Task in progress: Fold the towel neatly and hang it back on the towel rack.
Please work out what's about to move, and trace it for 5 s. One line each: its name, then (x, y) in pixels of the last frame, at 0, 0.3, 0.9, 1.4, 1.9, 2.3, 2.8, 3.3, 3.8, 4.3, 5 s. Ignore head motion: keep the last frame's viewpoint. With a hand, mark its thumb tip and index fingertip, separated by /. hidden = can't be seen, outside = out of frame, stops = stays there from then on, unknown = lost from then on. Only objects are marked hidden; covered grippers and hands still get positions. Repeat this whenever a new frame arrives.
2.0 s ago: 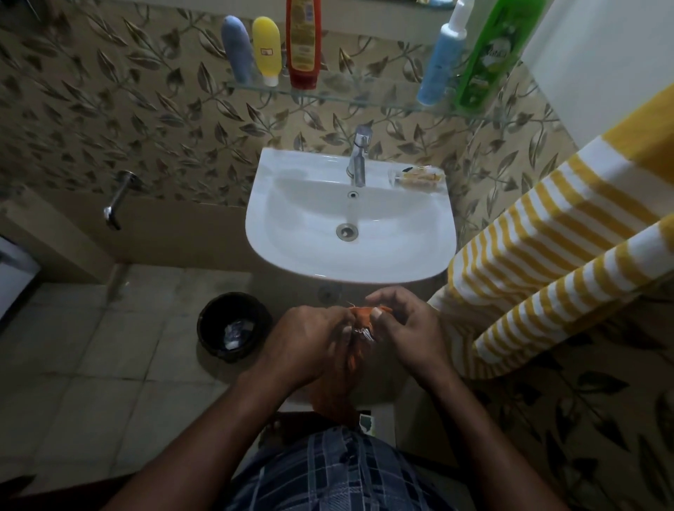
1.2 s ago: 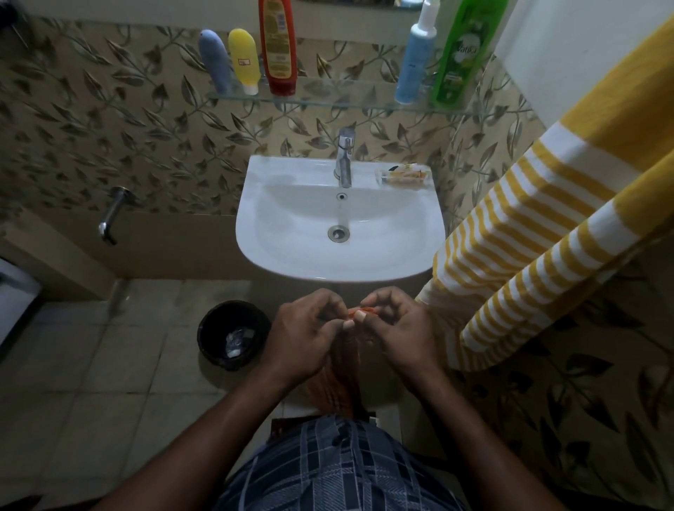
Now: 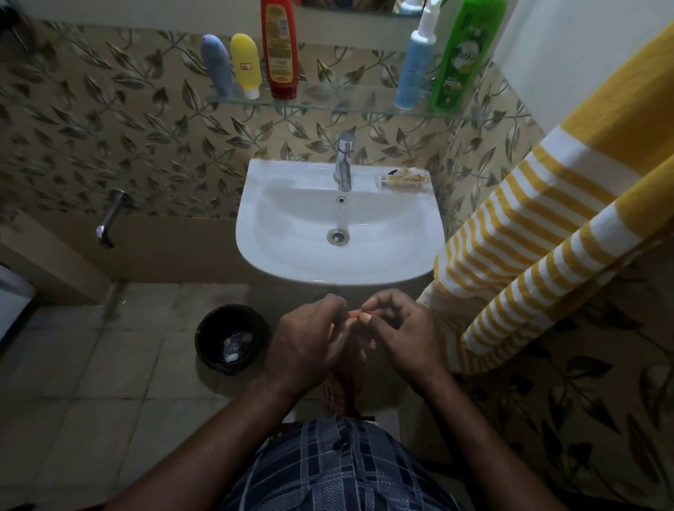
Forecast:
orange plaid towel: (347, 377) (337, 375) (352, 353) (366, 276) (324, 273) (316, 262) (311, 261) (329, 246) (325, 243) (322, 237) (311, 236)
left hand: (351, 320)/(341, 319) (348, 307)/(328, 306) (348, 301)/(342, 285) (289, 292)/(297, 282) (245, 235)/(245, 223) (237, 193)/(232, 186) (230, 186)/(221, 193) (214, 179)/(207, 190) (214, 165)/(214, 161) (201, 132)/(204, 141) (198, 136)/(197, 147)
right hand: (363, 316)/(366, 311) (350, 320)/(363, 306) (369, 265)/(382, 259) (429, 197)/(449, 191) (432, 187)/(449, 186) (435, 177)/(450, 177) (444, 161)/(461, 157) (450, 143)/(470, 139) (452, 142)/(473, 134) (467, 135)/(477, 135) (447, 148)/(476, 136)

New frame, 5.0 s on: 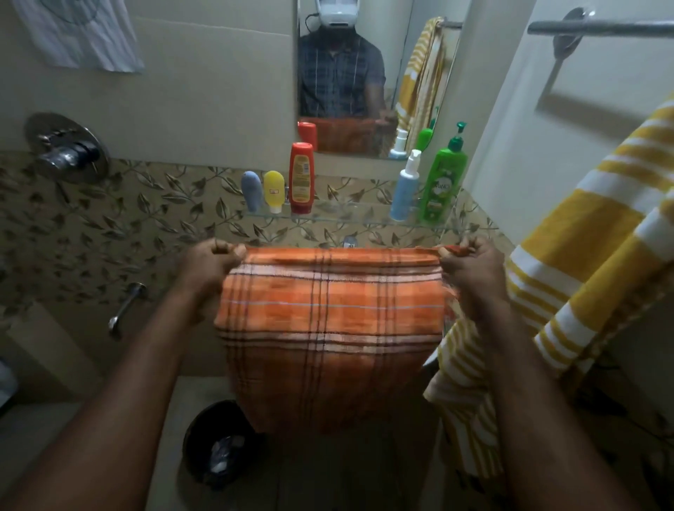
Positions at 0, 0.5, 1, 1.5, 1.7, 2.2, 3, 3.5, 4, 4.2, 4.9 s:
orange plaid towel: (332, 329) (347, 354) (356, 394) (352, 405) (352, 407) (355, 392) (345, 348) (343, 353) (344, 355) (347, 354) (324, 353)
left hand: (244, 249)/(244, 258) (329, 274)/(322, 283) (350, 285)/(348, 292) (350, 290)/(352, 297) (352, 290)/(356, 298) (360, 288)/(359, 294) (322, 255)/(329, 266) (318, 261)/(326, 269) (306, 261)/(310, 273) (314, 266)/(318, 276) (307, 265)/(316, 275)
right hand: (437, 258)/(458, 251) (389, 278)/(406, 290) (367, 288)/(386, 308) (366, 294)/(386, 314) (370, 296)/(385, 309) (383, 315)/(374, 306) (395, 310)/(400, 282) (387, 317)/(392, 295) (380, 321)/(409, 317) (375, 325)/(386, 299) (372, 316)/(362, 295)

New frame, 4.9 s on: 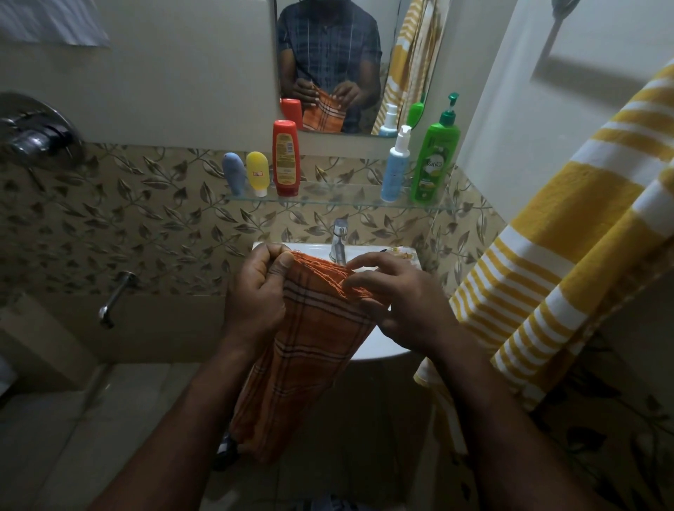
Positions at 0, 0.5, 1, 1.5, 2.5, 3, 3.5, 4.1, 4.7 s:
orange plaid towel: (305, 342) (314, 347) (336, 332) (332, 333) (356, 320) (366, 324) (354, 322) (345, 322) (345, 322)
left hand: (284, 250)/(295, 261) (270, 249)/(276, 260) (278, 246)/(288, 257) (292, 232)/(299, 238) (336, 252)/(340, 246) (323, 249)/(298, 236) (325, 248)/(303, 236) (331, 246)/(308, 242) (331, 245)/(309, 241)
right hand: (356, 303)/(345, 281) (347, 315)/(359, 301) (368, 300)/(382, 276) (381, 281)/(392, 270) (388, 282)/(387, 264) (393, 283)/(400, 256) (400, 275)/(419, 248) (411, 279)/(427, 263) (416, 276)/(428, 264)

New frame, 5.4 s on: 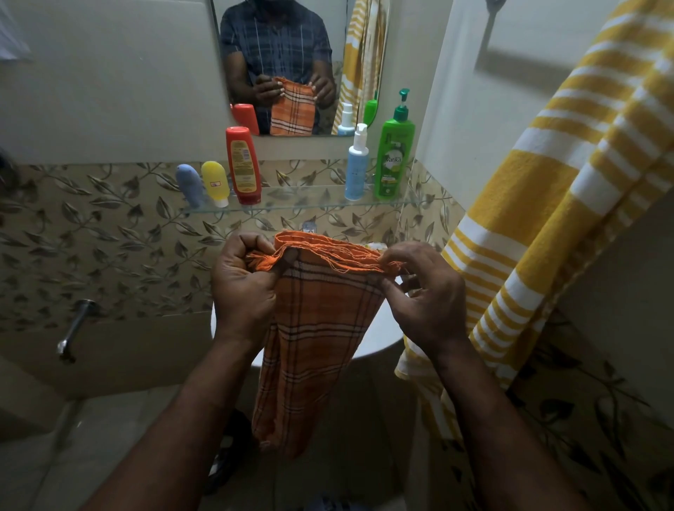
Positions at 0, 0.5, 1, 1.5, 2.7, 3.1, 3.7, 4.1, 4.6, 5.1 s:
orange plaid towel: (314, 329) (312, 330) (301, 338) (323, 342) (335, 365) (318, 383) (342, 382) (338, 390) (340, 389) (336, 397)
left hand: (295, 251)/(271, 250) (296, 254)/(272, 253) (298, 260)/(276, 262) (278, 274)/(259, 260) (300, 324)/(308, 316) (267, 293)/(259, 301) (318, 375)/(318, 365) (303, 364)/(281, 362) (308, 330)/(320, 327) (312, 355)/(314, 348)
right hand: (382, 276)/(386, 259) (382, 280)/(384, 264) (363, 300)/(363, 289) (344, 291)/(376, 304) (370, 291)/(347, 298) (347, 329)/(337, 332) (378, 329)/(351, 332) (381, 325)/(358, 329) (382, 320)/(364, 316) (368, 336)/(351, 329)

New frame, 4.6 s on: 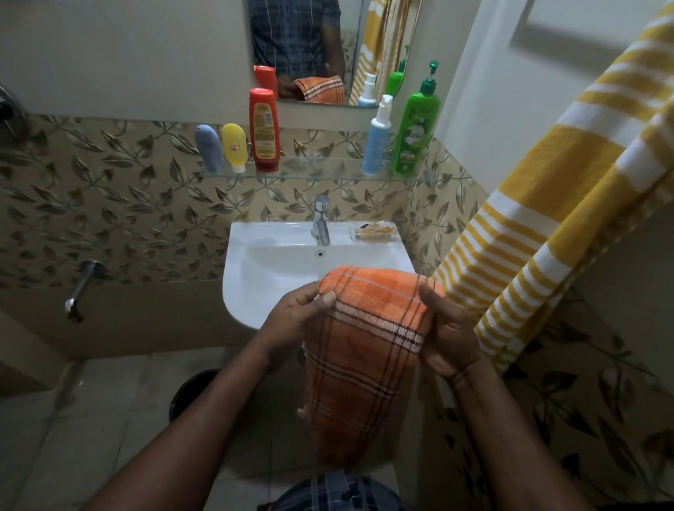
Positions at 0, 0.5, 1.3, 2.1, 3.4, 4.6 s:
orange plaid towel: (363, 350) (358, 358) (351, 349) (359, 311) (355, 319) (316, 274)
left hand: (334, 293)/(345, 292) (336, 318)/(337, 312) (332, 361)/(334, 330) (311, 381)/(315, 368) (344, 241)/(347, 247) (319, 253)/(318, 253)
right hand: (411, 285)/(386, 284) (393, 302)/(373, 296) (381, 303)/(376, 302) (384, 266)/(376, 274) (382, 335)/(377, 325) (376, 222)/(351, 227)

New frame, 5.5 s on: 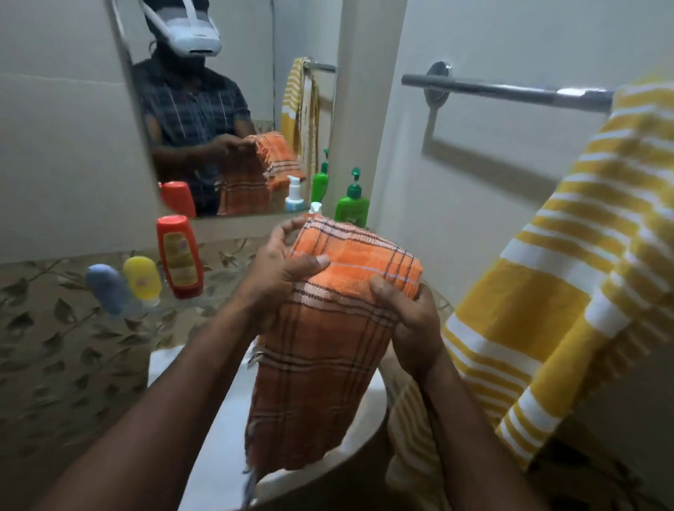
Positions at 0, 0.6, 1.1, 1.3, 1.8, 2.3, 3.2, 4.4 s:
orange plaid towel: (326, 332) (385, 111) (380, 177) (382, 184) (409, 197) (417, 210) (403, 170) (398, 188)
left hand: (325, 269)/(313, 229) (367, 23)/outside (438, 63)/(441, 67) (439, 66)/(434, 79) (425, 88)/(413, 54) (407, 140)/(411, 141) (426, 53)/(429, 68) (455, 54)/(448, 92)
right hand: (372, 280)/(366, 275) outside (470, 125)/(470, 127) (465, 168)/(516, 127) (482, 144)/(480, 141) (491, 180)/(489, 176) (463, 93)/(501, 58) (441, 109)/(488, 83)

